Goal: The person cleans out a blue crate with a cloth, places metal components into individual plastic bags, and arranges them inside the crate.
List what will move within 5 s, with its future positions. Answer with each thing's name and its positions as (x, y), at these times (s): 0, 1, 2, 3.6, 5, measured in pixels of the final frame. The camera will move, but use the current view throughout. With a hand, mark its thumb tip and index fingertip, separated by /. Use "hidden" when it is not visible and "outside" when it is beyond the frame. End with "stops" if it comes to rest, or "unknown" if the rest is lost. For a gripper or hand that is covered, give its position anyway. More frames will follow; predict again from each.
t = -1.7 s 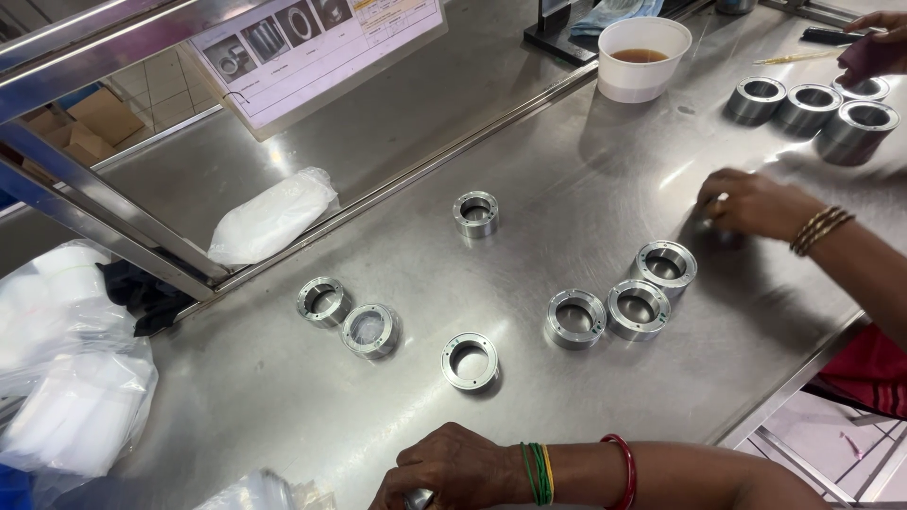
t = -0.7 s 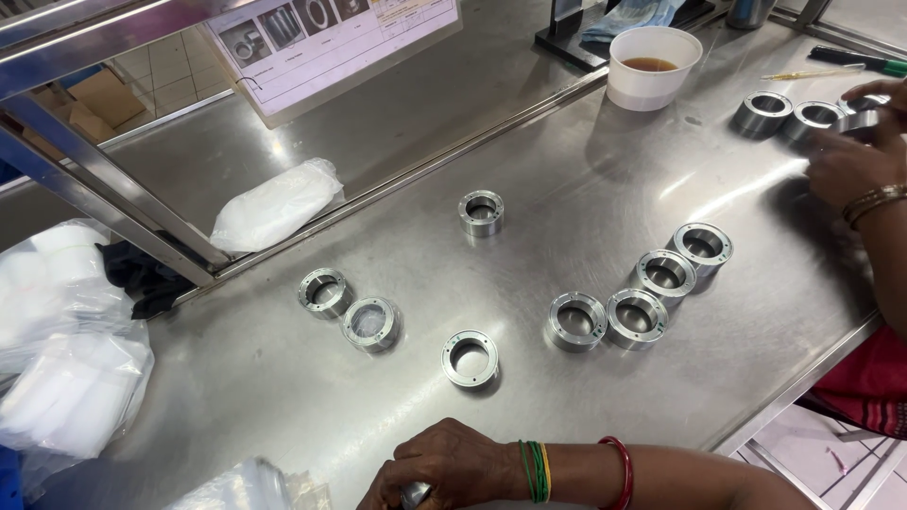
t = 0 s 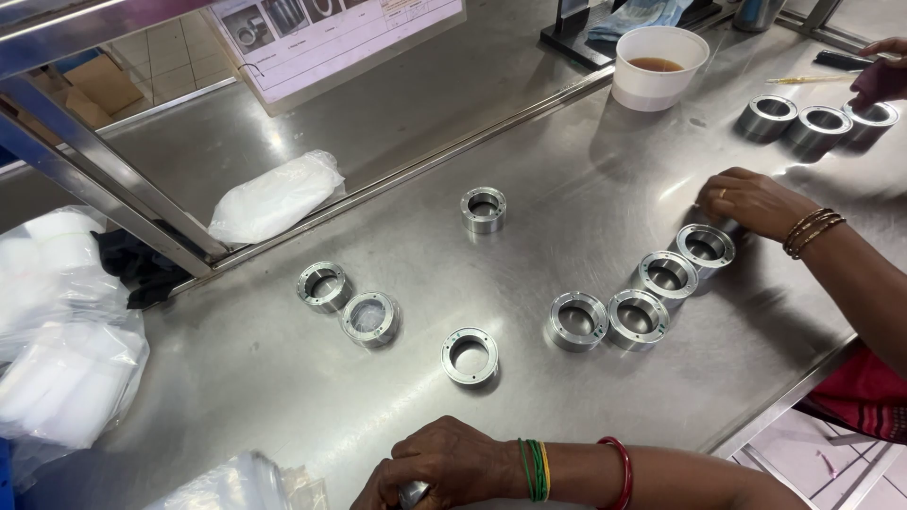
steel ring: (469, 357) (469, 357) (469, 357) (460, 360) outside
steel ring: (412, 493) (412, 493) (416, 491) (274, 361) (274, 361)
right hand: outside/(387, 491) outside/(396, 490) outside/(394, 492) (454, 407)/(437, 341) outside/(333, 465)

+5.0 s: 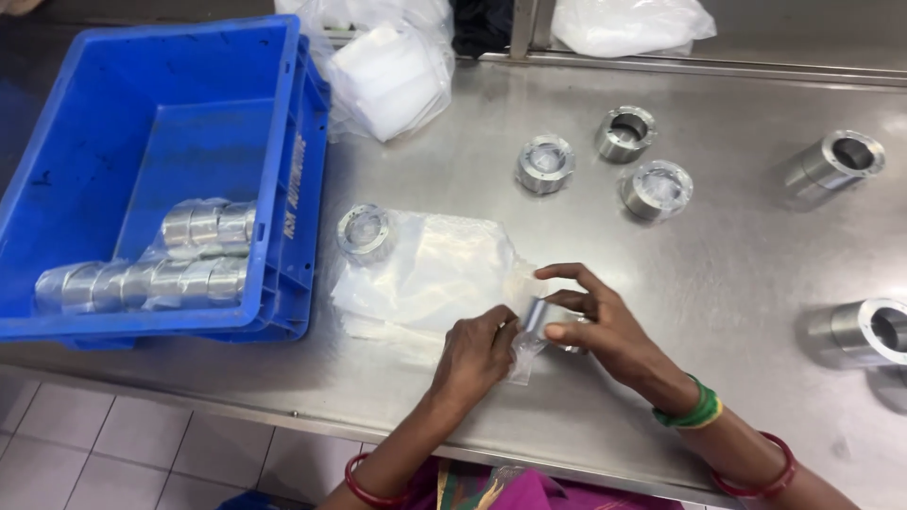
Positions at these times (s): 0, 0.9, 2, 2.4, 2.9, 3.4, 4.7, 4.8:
steel ring: (550, 323) (664, 329) (670, 334) (607, 239) (622, 192) stops
steel ring: (872, 333) (872, 333) (872, 333) (872, 333) (787, 333) (673, 356) (623, 308) (638, 310)
clear plastic bag: (522, 340) (664, 337) (674, 333) (608, 238) (624, 189) stops
clear plastic bag: hidden hidden hidden (481, 289) (509, 299) (594, 334) (629, 316) (645, 316)
left hand: (519, 324)/(511, 331) (607, 324)/(610, 313) (542, 349)/(537, 320) (502, 323)/(482, 271) (524, 345)/(518, 339) (595, 352)/(589, 358) (607, 330)/(591, 298) (634, 342)/(604, 309)
right hand: (550, 331)/(547, 278) (606, 349)/(616, 318) (637, 314)/(646, 292) (612, 232)/(617, 216) (733, 348)/(779, 289) (659, 373)/(662, 309) (637, 365)/(618, 320) (621, 362)/(633, 302)

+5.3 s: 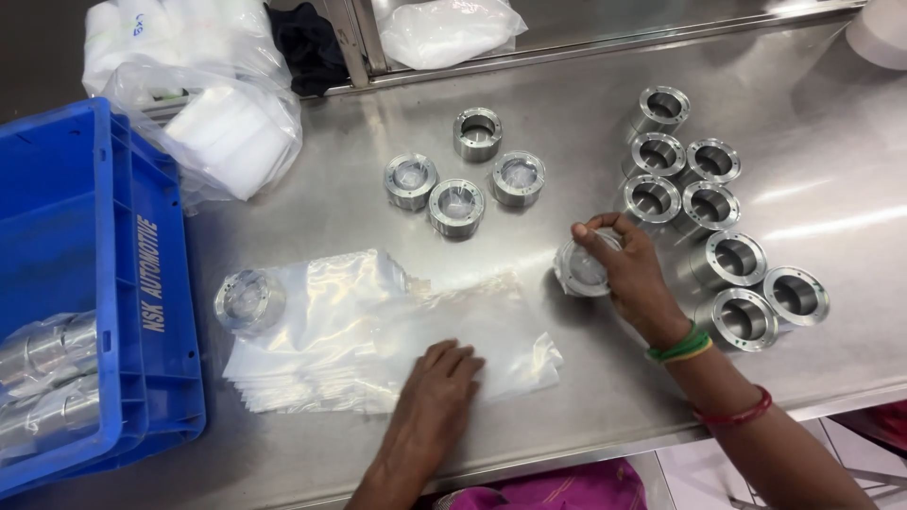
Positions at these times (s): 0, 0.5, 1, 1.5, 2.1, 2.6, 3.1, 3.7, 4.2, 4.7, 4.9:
steel ring: (585, 265) (516, 245) stops
steel ring: (649, 201) (625, 215) (589, 319) (537, 352) (523, 328) (534, 298) (601, 251) (540, 207) stops
steel ring: (656, 157) (656, 157) (656, 157) (656, 157) (656, 157) (656, 157) (656, 157) (629, 175) (598, 307) (567, 329) (564, 333)
clear plastic bag: (582, 265) (516, 243) stops
clear plastic bag: (475, 340) (443, 348) (481, 354) (485, 355) (549, 354) (547, 325) (601, 251) (540, 204) stops
clear plastic bag: hidden hidden hidden hidden hidden hidden (512, 349) (486, 343) (482, 336) stops
left hand: (478, 390)/(482, 365) (508, 367)/(505, 359) (527, 358)/(523, 355) (531, 335)/(525, 335) (503, 367)/(495, 316) (543, 329)/(513, 313) (590, 437)/(587, 375) (544, 373)/(526, 371) (557, 351)/(546, 359) (547, 324)/(530, 332) (561, 303)/(555, 313)
right hand: (574, 236)/(579, 227) (580, 236)/(599, 200) (563, 355)/(570, 289) (528, 363)/(526, 309) (541, 341)/(529, 335) (531, 356)/(541, 291) (599, 219)/(610, 211) (594, 183)/(616, 162) (584, 331)/(595, 271) (569, 311)/(588, 293) (550, 355)/(556, 299)

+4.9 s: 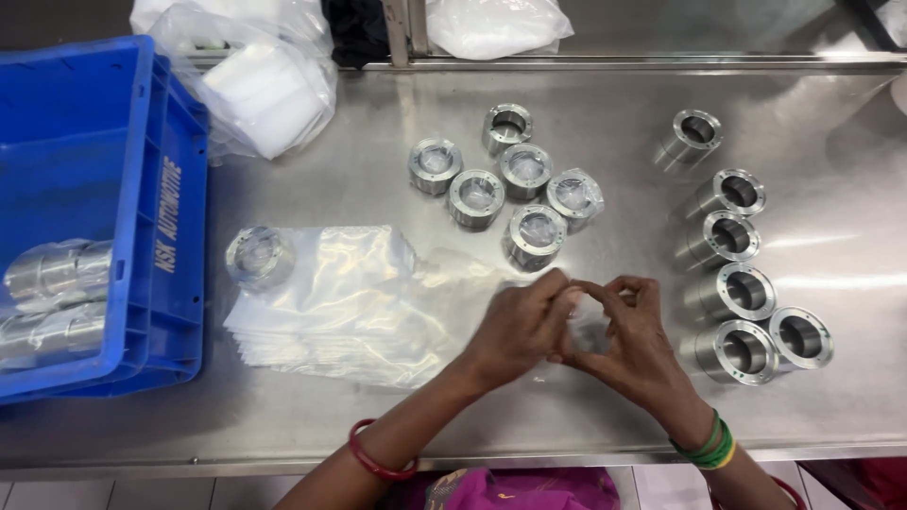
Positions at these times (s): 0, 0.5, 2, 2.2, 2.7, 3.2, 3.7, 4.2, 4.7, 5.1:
steel ring: (584, 323) (535, 302) (638, 190) stops
steel ring: (727, 238) (727, 238) (658, 254) (621, 316) (564, 337) (569, 325) (567, 307) (610, 287) (615, 240) (615, 240)
steel ring: (740, 292) (740, 292) (740, 292) (740, 292) (740, 292) (740, 292) (740, 292) (740, 292) (721, 284) (617, 318)
clear plastic bag: (503, 312) (554, 312) (644, 189) stops
clear plastic bag: hidden hidden (500, 316) (492, 319) (490, 338) (580, 322) (567, 313) (610, 287) (616, 237) (616, 237)
clear plastic bag: hidden hidden hidden hidden hidden hidden hidden (457, 334) (467, 327) (484, 329)
left hand: (581, 296)/(572, 306) (526, 333)/(516, 291) (555, 357)/(542, 354) (555, 343)/(545, 342) (530, 334)/(518, 336) (575, 366)/(567, 306) (575, 337)/(548, 306) (511, 403)/(507, 347) (522, 360)/(518, 360) (545, 350)/(538, 354)
right hand: (559, 349)/(573, 294) (554, 322)/(557, 319) (628, 270)/(670, 220) (586, 333)/(625, 279) (562, 330)/(576, 312) (568, 339)/(565, 316) (570, 354)/(568, 302) (596, 266)/(608, 254) (688, 286)/(739, 255) (583, 341)/(610, 276)

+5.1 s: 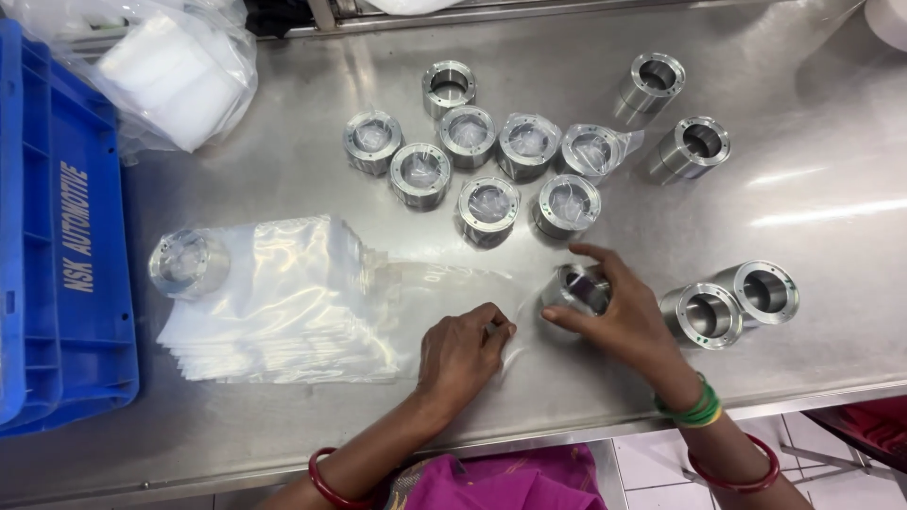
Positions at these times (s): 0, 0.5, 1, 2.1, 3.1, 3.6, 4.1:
steel ring: (578, 295) (517, 319) (440, 307) (460, 319) (472, 294) (492, 289) (500, 311)
clear plastic bag: (446, 315) (433, 318) (427, 294) (488, 314) (505, 322) (493, 291) (504, 314)
left hand: (510, 331)/(504, 334) (497, 308)/(482, 312) (423, 289)/(413, 292) (471, 345)/(460, 302) (470, 328)/(450, 295) (502, 325)/(483, 310) (504, 333)/(492, 295)
right hand: (547, 319)/(572, 247) (529, 301)/(545, 278) (471, 289)/(486, 250) (495, 319)/(501, 295) (504, 330)/(494, 320) (480, 327)/(485, 265) (491, 341)/(499, 268)

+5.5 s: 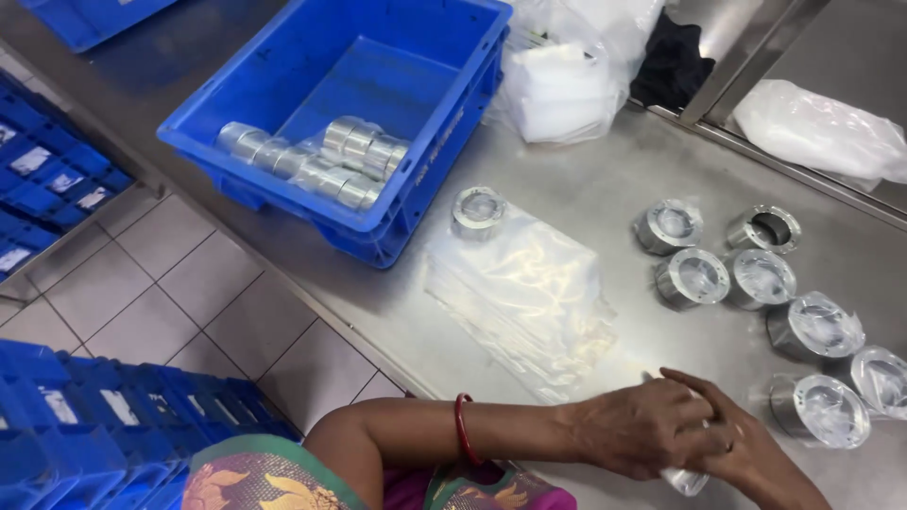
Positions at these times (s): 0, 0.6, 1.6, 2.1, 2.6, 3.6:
steel ring: (693, 279) (693, 279) (693, 279) (693, 279) (691, 294) (681, 428)
steel ring: (819, 411) (819, 411) (808, 391) (801, 381) (803, 266) outside
steel ring: (683, 460) (335, 93) (320, 124) (343, 129) (343, 129) hidden
steel ring: (663, 418) (312, 74) (295, 117) (321, 121) (321, 121) hidden
clear plastic bag: (693, 278) (693, 278) (693, 278) (693, 278) (691, 294) (678, 428)
clear plastic bag: (819, 411) (819, 411) (808, 391) (801, 381) (802, 266) outside
clear plastic bag: (683, 468) (335, 93) (320, 124) (343, 129) (343, 129) hidden
clear plastic bag: (663, 418) (312, 74) (295, 117) (321, 121) (321, 121) hidden
left hand: (687, 461)/(739, 432) (339, 77)/(297, 59) (344, 98)/(346, 103) (236, 28)/(293, 62) (305, 106)/(330, 129) (695, 467)/(730, 410)
right hand: (664, 452)/(664, 376) (687, 404)/(687, 386) unknown

